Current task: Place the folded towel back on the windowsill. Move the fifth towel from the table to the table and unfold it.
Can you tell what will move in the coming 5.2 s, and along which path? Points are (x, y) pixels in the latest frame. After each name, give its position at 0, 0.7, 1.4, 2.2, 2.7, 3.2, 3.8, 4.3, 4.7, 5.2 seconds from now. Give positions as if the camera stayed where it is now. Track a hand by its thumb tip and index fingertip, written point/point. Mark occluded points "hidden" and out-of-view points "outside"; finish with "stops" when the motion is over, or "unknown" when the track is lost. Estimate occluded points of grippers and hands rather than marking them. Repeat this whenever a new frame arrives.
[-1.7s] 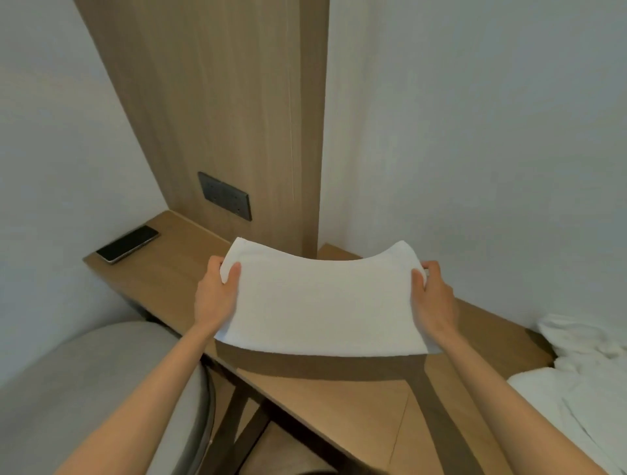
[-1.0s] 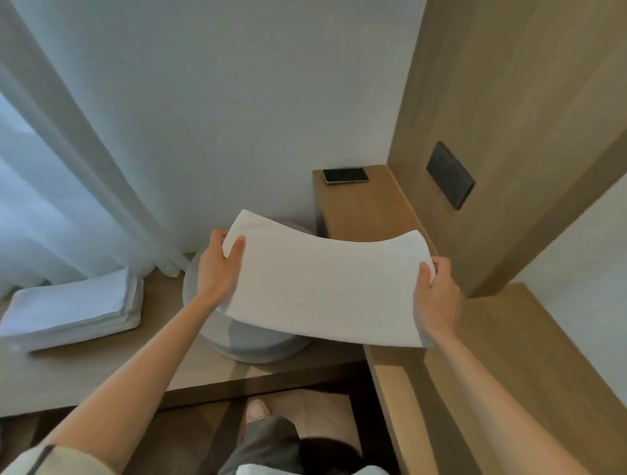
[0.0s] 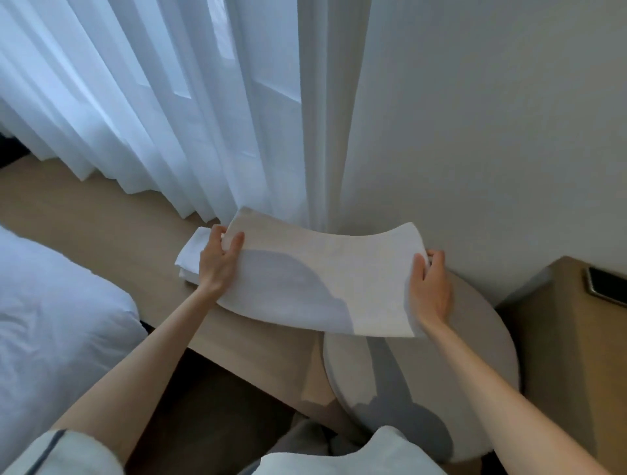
folded white towel: (321, 281) (222, 234) (213, 230) (227, 253) (226, 251) (226, 251) (226, 251) (226, 251) hidden hidden
left hand: (240, 232)/(233, 236) (161, 196)/(157, 199) (175, 203)/(176, 207) (192, 231)/(191, 236) (232, 253)/(236, 242) (219, 246)/(219, 234) (240, 244)/(255, 231) (346, 305)/(373, 292) (543, 459)/(600, 449) outside
right hand: (422, 257)/(420, 261) (298, 222)/(302, 226) (272, 228)/(272, 233) (277, 255)/(281, 261) (237, 256)/(246, 246) (257, 262)/(269, 253) (266, 272)/(283, 267) (361, 361)/(382, 355) outside outside

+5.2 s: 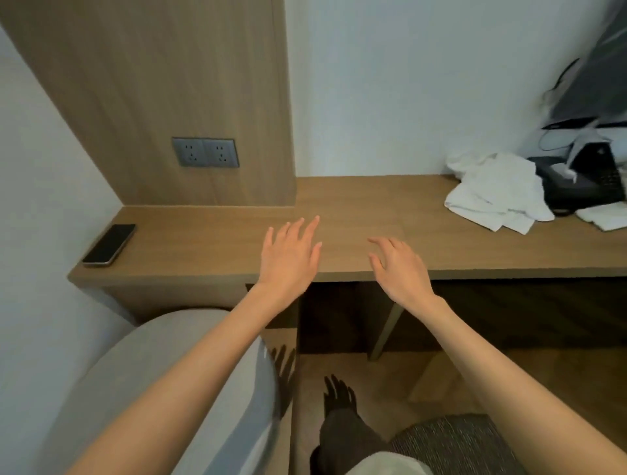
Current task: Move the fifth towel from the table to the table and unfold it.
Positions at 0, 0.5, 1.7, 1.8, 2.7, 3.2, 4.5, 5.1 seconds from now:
white towel with small label: (498, 188) (498, 188) (490, 180) (490, 179) (482, 101) (438, 113) (401, 202) (436, 122)
left hand: (318, 240)/(314, 211) (424, 184)/(424, 163) (463, 192)/(461, 194) (462, 188)/(461, 191) (475, 34)/(476, 37) (368, 88)/(366, 90) (374, 191)/(368, 199) (382, 83)/(381, 93)
right hand: (371, 252)/(369, 236) (463, 206)/(462, 196) (500, 195)/(502, 189) (493, 203)/(496, 191) (517, 52)/(509, 46) (465, 46)/(461, 50) (428, 199)/(434, 205) (441, 72)/(448, 61)

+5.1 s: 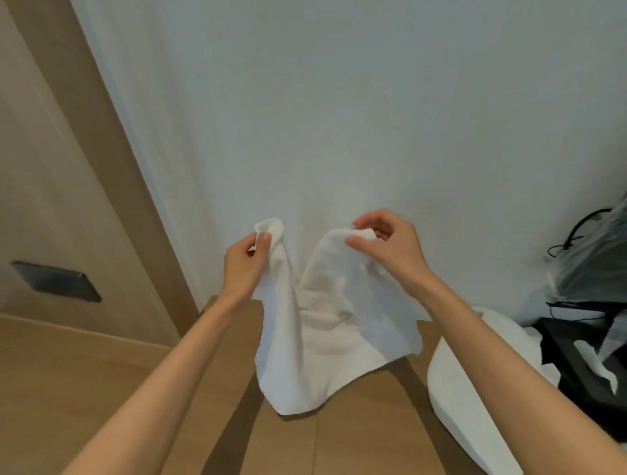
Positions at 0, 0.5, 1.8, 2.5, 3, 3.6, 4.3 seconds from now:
white towel with small label: (325, 325) (303, 364) (337, 315) (335, 346) (340, 337) (334, 344) (358, 313)
left hand: (268, 234)/(254, 255) (276, 322)/(264, 342) (297, 197)/(298, 218) (338, 257)/(343, 259) (336, 236)/(344, 231) (336, 243)/(339, 245) (359, 240)/(354, 223)
right hand: (349, 236)/(356, 224) (324, 374)/(326, 366) (356, 205)/(366, 211) (359, 263)/(357, 262) (359, 249)/(348, 235) (340, 240)/(342, 233) (386, 163)/(383, 159)

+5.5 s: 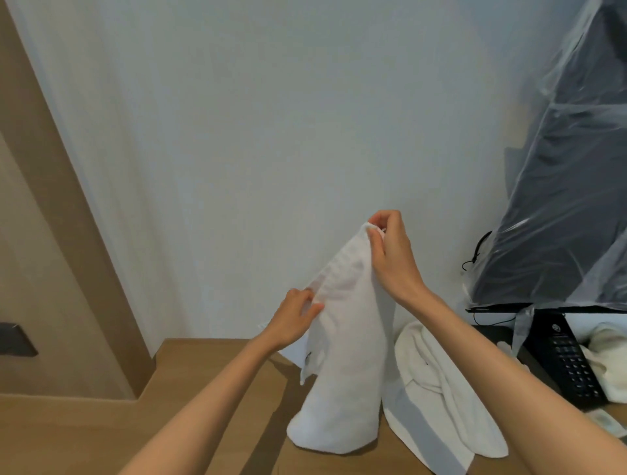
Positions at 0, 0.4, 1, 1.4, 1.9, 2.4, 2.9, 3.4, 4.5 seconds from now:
white towel with small label: (345, 343) (334, 354) (333, 343) (333, 340) (351, 339) (353, 345) (309, 302) (273, 293) outside
left hand: (323, 301)/(321, 305) (294, 320)/(283, 326) (290, 333)/(284, 335) (274, 323)/(267, 329) (338, 336)/(329, 314) (306, 318)/(307, 322) (220, 268)/(223, 274) (167, 218)/(158, 215) (199, 342)/(198, 343)
right hand: (372, 226)/(370, 223) (361, 243)/(360, 238) (353, 228)/(354, 222) (360, 224)/(361, 218) (369, 235)/(370, 231) (402, 245)/(401, 236) (389, 212)/(384, 196) (384, 214)/(380, 202) (396, 349)/(393, 340)

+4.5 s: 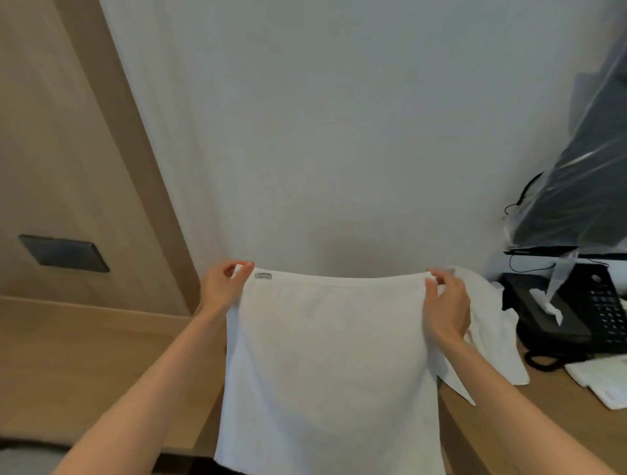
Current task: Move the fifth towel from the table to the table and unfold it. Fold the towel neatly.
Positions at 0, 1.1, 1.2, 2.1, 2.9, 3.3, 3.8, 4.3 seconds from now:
white towel with small label: (333, 377) (325, 342) stops
left hand: (250, 262)/(248, 264) (299, 292)/(294, 278) (312, 297)/(309, 283) (297, 306)/(297, 290) (287, 339)/(279, 319) (294, 344)/(284, 323) (250, 370)/(240, 350) (292, 421)/(300, 387)
right hand: (434, 276)/(431, 270) (352, 291)/(352, 275) (331, 296)/(329, 281) (344, 305)/(344, 290) (345, 334)/(344, 316) (336, 342)/(338, 321) (379, 371)/(378, 347) (363, 419)/(353, 382)

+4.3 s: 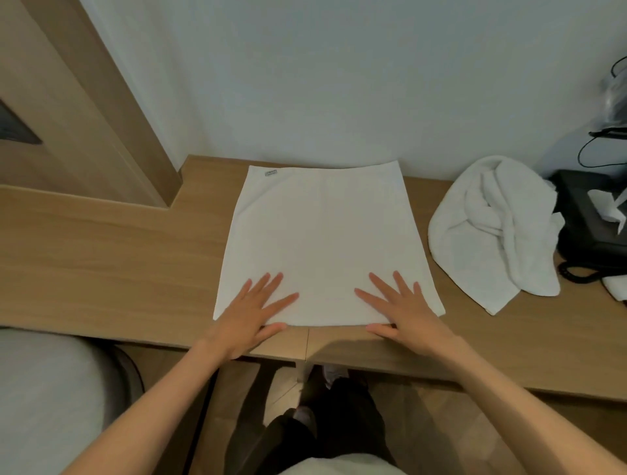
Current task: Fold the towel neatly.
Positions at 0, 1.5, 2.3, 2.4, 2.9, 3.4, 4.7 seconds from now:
white towel with small label: (326, 243) (328, 261) (330, 265) (328, 266) (329, 266) (328, 267) (323, 267)
left hand: (287, 323)/(296, 289) (238, 203)/(233, 219) (242, 218)/(233, 231) (241, 226)/(229, 240) (234, 240)/(230, 253) (327, 255)/(329, 231) (244, 245)/(230, 252)
right hand: (367, 323)/(358, 286) (427, 215)/(424, 228) (414, 231)/(425, 244) (415, 239)/(427, 252) (425, 256)/(429, 265) (350, 262)/(346, 237) (401, 251)/(423, 243)

